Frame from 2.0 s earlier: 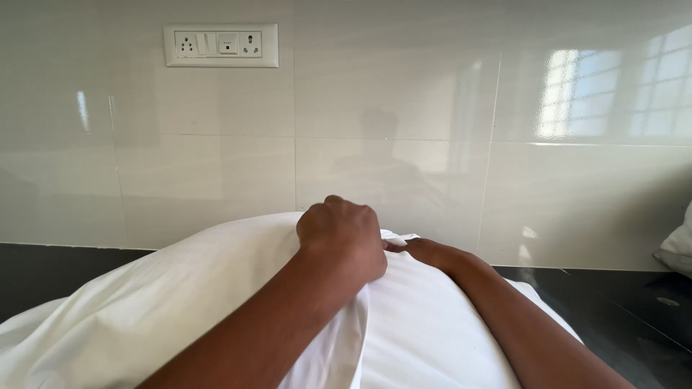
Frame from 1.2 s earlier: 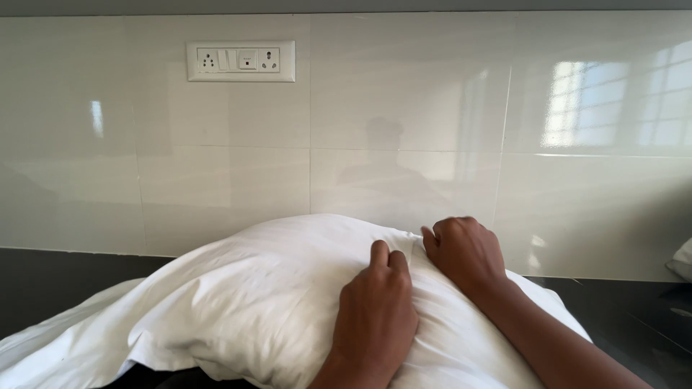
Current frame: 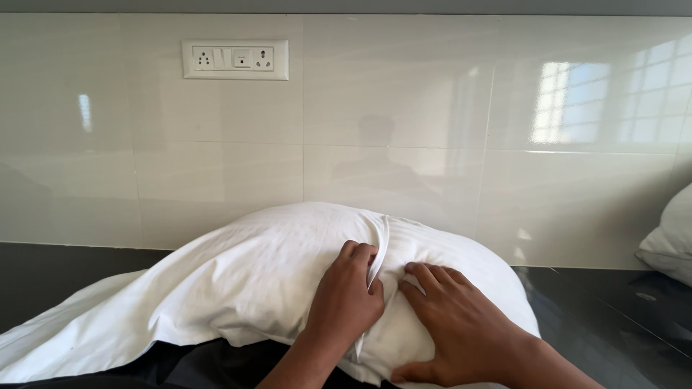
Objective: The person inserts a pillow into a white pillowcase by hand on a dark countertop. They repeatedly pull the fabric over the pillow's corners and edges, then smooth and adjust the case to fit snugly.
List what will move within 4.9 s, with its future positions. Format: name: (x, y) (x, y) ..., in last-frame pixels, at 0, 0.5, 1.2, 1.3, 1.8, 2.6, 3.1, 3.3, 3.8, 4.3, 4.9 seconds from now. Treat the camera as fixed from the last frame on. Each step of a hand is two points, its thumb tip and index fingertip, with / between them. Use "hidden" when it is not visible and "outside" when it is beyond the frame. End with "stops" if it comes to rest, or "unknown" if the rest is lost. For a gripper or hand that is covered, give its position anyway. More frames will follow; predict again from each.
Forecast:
white pillowcase: (238, 281) (235, 277) (244, 273) (247, 272) (246, 273) (254, 278) (248, 278) (248, 278) (258, 274) (259, 279) (253, 270)
white striped pillow: (443, 286) (440, 279) (440, 274) (442, 275) (439, 268) (447, 276) (441, 286) (444, 290) stops
left hand: (374, 282)/(371, 254) (371, 298)/(374, 268) (364, 309)/(349, 307) (366, 310)/(330, 292) (370, 310)/(317, 290) (403, 332)/(393, 348) (379, 280)/(354, 275) (391, 294)/(362, 271) (393, 292)/(393, 288) (416, 284)/(400, 289) (408, 312)/(404, 322)
right hand: (395, 370)/(405, 286) (397, 337)/(404, 292) (393, 303)/(401, 285) (386, 306)/(397, 280) (389, 282)/(392, 268) (401, 269)/(393, 262) (392, 314)/(390, 277) (402, 333)/(378, 275) (386, 309)/(376, 290) (405, 307)/(394, 292) (421, 251)/(472, 243)

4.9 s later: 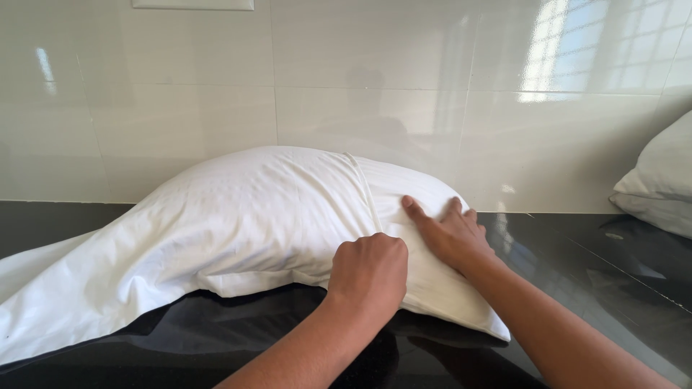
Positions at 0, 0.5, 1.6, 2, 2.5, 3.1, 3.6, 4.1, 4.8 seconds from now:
white pillowcase: (218, 227) (210, 235) (189, 239) (177, 240) (161, 251) (264, 288) (274, 287) (267, 279) (198, 207)
white striped pillow: (427, 246) (416, 265) (406, 291) (402, 292) (418, 298) (402, 290) (405, 292) (399, 288) (383, 295)
left hand: (386, 266)/(381, 276) (373, 218)/(359, 187) (358, 210)/(349, 203) (344, 195)/(338, 194) (351, 198)/(340, 192) (327, 178)/(321, 177) (353, 183)/(349, 179) (364, 170)/(352, 169) (411, 192)/(403, 189)
right hand: (401, 205)/(453, 197) (429, 204)/(468, 240) (386, 219)/(386, 188) (385, 216)/(391, 219) (368, 202)/(391, 224) (355, 203)/(382, 206) (352, 199)/(381, 210) (356, 200)/(356, 200) (358, 206)/(354, 201)

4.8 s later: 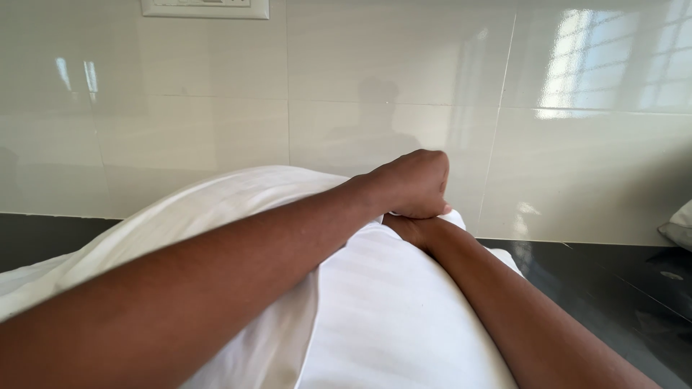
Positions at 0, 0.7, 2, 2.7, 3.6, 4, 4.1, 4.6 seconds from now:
white pillowcase: (205, 211) (196, 250) (205, 251) (208, 245) (221, 232) (219, 237) (218, 237) (212, 243)
white striped pillow: (395, 313) (426, 324) (436, 310) (431, 268) (437, 251) (439, 250) (436, 249) (438, 245)
left hand: (427, 204)/(419, 200) (401, 226)/(398, 230) (366, 260)/(351, 233) (371, 266)/(353, 278) (388, 271)/(330, 257) (378, 277)/(313, 262) (379, 277)/(312, 262) (355, 307)/(321, 263)
right hand: (371, 216)/(367, 211) (377, 220)/(374, 232) (388, 334)/(386, 226) (387, 334)/(366, 245) (414, 246)/(423, 223) (402, 297)/(367, 237) (398, 292)/(362, 242) (357, 284)/(351, 248)

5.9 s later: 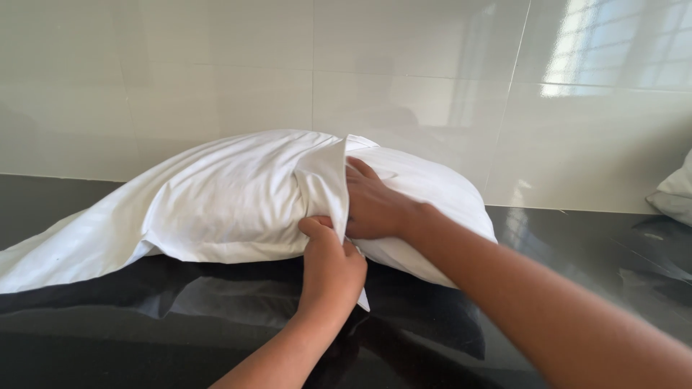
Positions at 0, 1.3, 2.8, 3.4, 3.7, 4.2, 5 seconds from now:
white pillowcase: (218, 205) (223, 193) (216, 196) (204, 203) (205, 200) (208, 204) (217, 206)
white striped pillow: (422, 211) (425, 206) (416, 226) (405, 247) (407, 245) (415, 261) (436, 274)
left hand: (343, 239)/(327, 225) (358, 232)/(366, 234) (370, 192)/(355, 159) (337, 183)/(343, 176) (335, 174)/(343, 179) (361, 163)/(363, 171) (391, 184)/(378, 166)
right hand: (316, 218)/(315, 190) (323, 248)/(317, 211) (406, 185)/(436, 176) (464, 179)/(473, 208) (433, 180)/(446, 167) (415, 156)/(431, 183) (415, 161)/(418, 192)

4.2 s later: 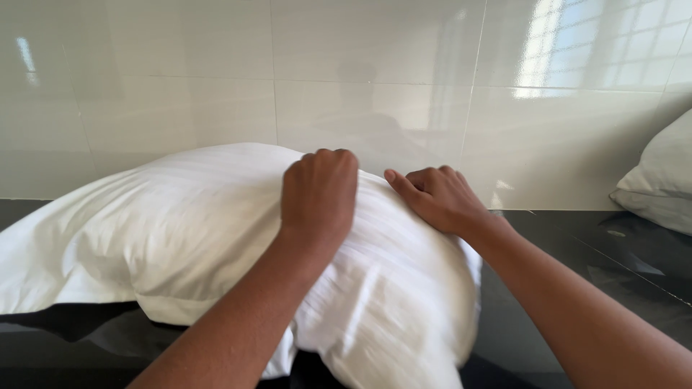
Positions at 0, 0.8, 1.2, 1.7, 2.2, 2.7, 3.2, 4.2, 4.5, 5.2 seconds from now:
white pillowcase: (171, 232) (181, 235) (184, 237) (145, 223) (121, 216) (163, 191) (180, 208) (204, 228) (202, 224) (200, 239)
white striped pillow: (395, 281) (417, 293) (410, 296) (396, 292) (394, 291) (379, 291) (393, 305) (413, 305) (414, 301) (414, 290)
left hand: (336, 183)/(338, 192) (367, 204)/(353, 186) (364, 202)/(350, 195) (354, 181)/(355, 178) (372, 177)/(371, 177) (419, 178)/(412, 164) (410, 194)/(410, 192) (361, 196)/(356, 197) (358, 180)/(351, 180) (345, 249)/(322, 222)
right hand: (391, 174)/(409, 199) (392, 178)/(397, 209) (403, 196)/(390, 201) (382, 197)/(396, 220) (377, 195)/(394, 188) (370, 191)/(362, 200) (372, 211)/(369, 212) (401, 197)/(423, 221) (382, 240)/(392, 198) (375, 237)/(394, 201)

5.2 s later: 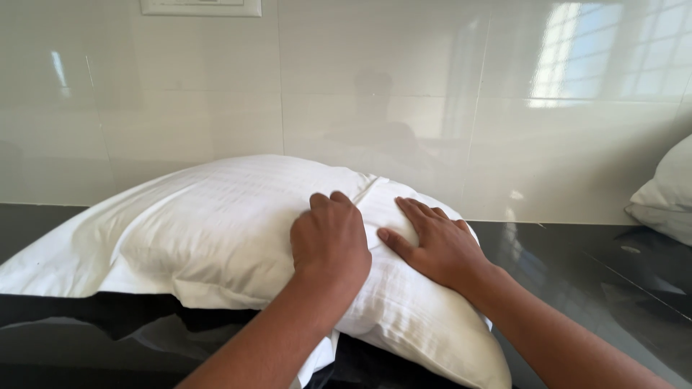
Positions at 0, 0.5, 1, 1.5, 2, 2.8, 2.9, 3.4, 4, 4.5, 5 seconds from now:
white pillowcase: (211, 232) (216, 230) (206, 229) (220, 220) (221, 230) (213, 221) (216, 219) (216, 231) (211, 232) (213, 231) (220, 232)
white striped pillow: (422, 286) (418, 242) (414, 238) (426, 238) (426, 238) (426, 232) (423, 230) (428, 239) (422, 269) (433, 266) (441, 262)
left hand: (353, 244)/(331, 217) (347, 221)/(350, 204) (336, 273)/(329, 263) (364, 257)/(350, 253) (366, 273)/(353, 277) (387, 288)/(346, 274) (390, 277)/(375, 282) (407, 311)/(356, 327) (329, 203)/(328, 208) (332, 212)/(313, 176) (374, 232)/(342, 178)
right hand: (383, 233)/(402, 197) (375, 283)/(358, 260) (360, 295)/(343, 228) (381, 240)/(385, 223) (356, 260)/(359, 239) (363, 218)/(359, 216) (357, 205)/(347, 199) (360, 230)/(368, 232) (394, 166)/(355, 216) (389, 236)/(422, 257) (422, 206)/(454, 201)

